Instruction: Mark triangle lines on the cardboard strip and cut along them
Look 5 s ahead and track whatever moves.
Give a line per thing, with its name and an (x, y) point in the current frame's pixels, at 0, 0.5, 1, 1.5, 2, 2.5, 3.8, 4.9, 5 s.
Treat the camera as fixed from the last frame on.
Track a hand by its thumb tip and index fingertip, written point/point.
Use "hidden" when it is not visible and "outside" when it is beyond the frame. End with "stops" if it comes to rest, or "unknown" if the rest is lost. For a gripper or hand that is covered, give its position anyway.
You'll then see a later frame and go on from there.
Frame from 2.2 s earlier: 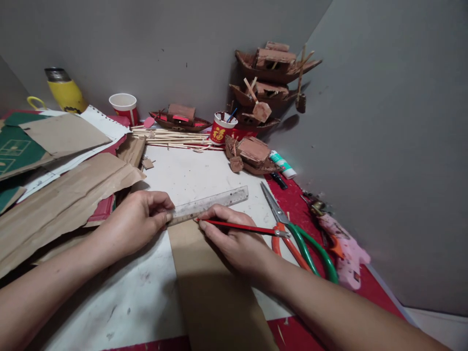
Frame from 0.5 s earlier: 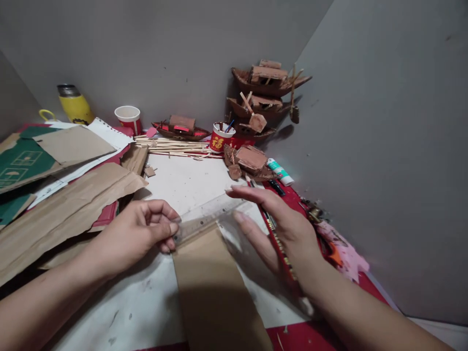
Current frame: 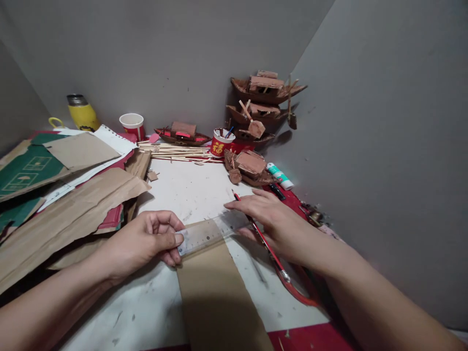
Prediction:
clear plastic ruler: (214, 231) (204, 254) (188, 208) (187, 224) (190, 229) (191, 229) (182, 223) stops
red pencil: (260, 234) (243, 241) (254, 249) (247, 246) (243, 250) (242, 250) (238, 254) stops
left hand: (194, 236)/(185, 236) (210, 268)/(200, 272) (196, 237)/(190, 235) (203, 252)/(183, 250) (202, 248)/(183, 234) (192, 260)/(194, 269) (189, 322)/(200, 256) (209, 328)/(198, 253) (198, 325)/(196, 252)
right hand: (237, 228)/(224, 212) (234, 226)/(211, 218) (229, 221)/(217, 209) (224, 223)/(214, 214) (219, 226)/(211, 217) (219, 227)/(211, 217) (215, 233)/(206, 228) stops

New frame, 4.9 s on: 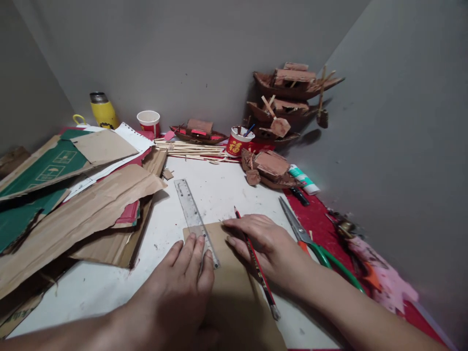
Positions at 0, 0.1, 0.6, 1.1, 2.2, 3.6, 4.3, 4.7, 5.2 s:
red pencil: (255, 259) (255, 259) (255, 260) (256, 260) (256, 260) (299, 270) stops
left hand: (223, 333)/(211, 254) (211, 328)/(209, 253) (207, 321)/(207, 250) (211, 326)/(212, 254) (216, 327)/(213, 256) (192, 314)/(212, 255) (193, 319)/(211, 256) (192, 319)/(210, 254) (198, 316)/(209, 245)
right hand: (230, 237)/(221, 227) (231, 237)/(221, 227) (231, 236)/(221, 229) (231, 236)/(221, 227) (232, 237)/(222, 228) (241, 252)/(229, 256) stops

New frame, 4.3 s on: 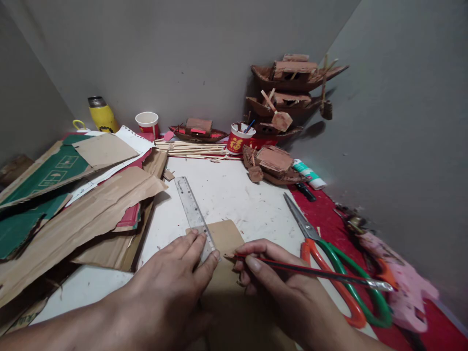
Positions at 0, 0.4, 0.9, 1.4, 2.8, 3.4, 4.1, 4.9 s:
clear plastic ruler: (194, 214) (194, 214) (195, 216) (195, 216) (195, 216) (196, 216) (196, 216) (210, 214)
red pencil: (306, 271) (307, 272) (308, 273) (301, 284) (300, 285) (300, 283) (331, 262) (329, 256)
left hand: (198, 322)/(215, 256) (197, 322)/(214, 255) (203, 319)/(212, 246) (201, 314)/(212, 250) (199, 311)/(212, 250) (201, 311)/(212, 249) (200, 312)/(212, 252) (219, 320)/(232, 251)
right hand: (243, 255)/(236, 256) (242, 255)/(234, 257) (242, 255)/(236, 258) (240, 265)/(231, 274) (236, 265)/(232, 273) (235, 264)/(230, 274) (260, 241)/(257, 247) (263, 237)/(261, 247)

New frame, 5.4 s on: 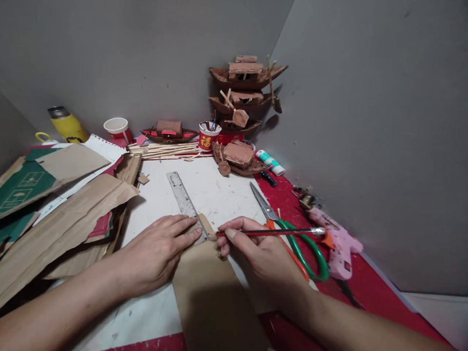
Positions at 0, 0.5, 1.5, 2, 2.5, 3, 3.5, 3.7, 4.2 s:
red pencil: (268, 233) (268, 233) (269, 230) (266, 232) (267, 232) (278, 233) (264, 242) (263, 246) (263, 256)
left hand: (183, 246)/(204, 230) (181, 254)/(209, 240) (178, 254)/(204, 236) (174, 257)/(201, 236) (178, 257)/(202, 236) (180, 256)/(201, 237) (180, 257)/(204, 240) (181, 257)/(204, 241) (189, 259)/(204, 242)
right hand: (221, 228)/(223, 234) (219, 228)/(224, 234) (221, 224)/(224, 234) (220, 224)/(222, 234) (219, 224)/(221, 234) (226, 226)/(225, 233) (217, 246)/(218, 250) (218, 245)/(218, 253) (218, 247)/(216, 256)

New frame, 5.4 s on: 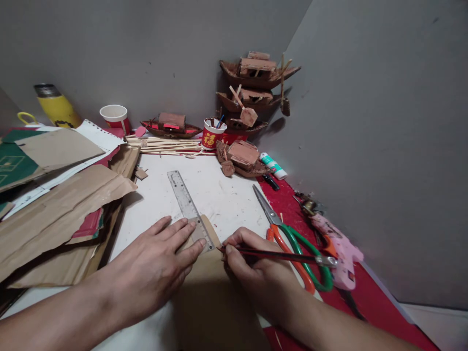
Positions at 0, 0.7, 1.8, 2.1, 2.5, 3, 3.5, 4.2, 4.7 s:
clear plastic ruler: (188, 209) (174, 213) (157, 223) (157, 221) stops
red pencil: (277, 255) (286, 256) (279, 260) (279, 262) (284, 267) (279, 268) (283, 271) (245, 280) (235, 292)
left hand: (187, 264)/(204, 245) (173, 268)/(191, 252) (139, 281)/(175, 266) (132, 281)/(173, 261) (137, 279)/(173, 259) (142, 280)/(171, 259) (149, 278)/(172, 259) stops
right hand: (226, 248)/(229, 260) (225, 243)/(224, 249) (216, 249)/(216, 251) (217, 251)/(215, 253) (219, 252)/(213, 255) (217, 253)/(212, 259) (218, 253)/(212, 258) (190, 272)/(183, 280) (184, 278)/(174, 281)

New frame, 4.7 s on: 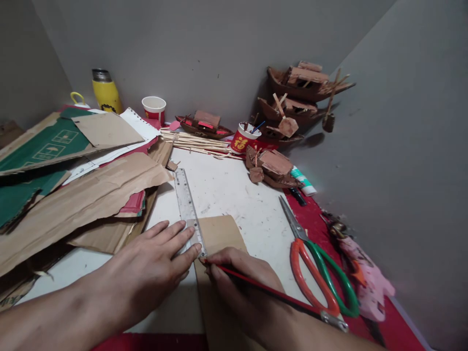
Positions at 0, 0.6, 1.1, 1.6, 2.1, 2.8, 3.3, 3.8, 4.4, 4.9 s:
clear plastic ruler: (189, 211) (188, 210) (189, 210) (185, 213) (181, 213) (267, 186) (239, 274) (238, 263) (236, 260) (251, 270)
red pencil: (271, 291) (280, 299) (281, 295) (281, 290) (287, 306) (332, 225) (305, 275) (309, 285) (312, 287) (380, 302)
left hand: (177, 262)/(198, 250) (177, 263)/(199, 250) (177, 263)/(199, 250) (176, 275)/(204, 255) (188, 220)/(195, 205) (221, 202)/(224, 181) (198, 296)/(213, 271) (204, 286)/(212, 265) (187, 291)/(210, 266) (201, 285)/(215, 270)
right hand: (215, 267)/(205, 268) (219, 265)/(211, 271) (220, 264)/(213, 272) (241, 260)/(215, 243) (264, 275)/(228, 252) (309, 217)/(308, 193) (266, 271)/(258, 253) (267, 266)/(256, 249) (270, 264)/(257, 248) (294, 257)/(282, 267)

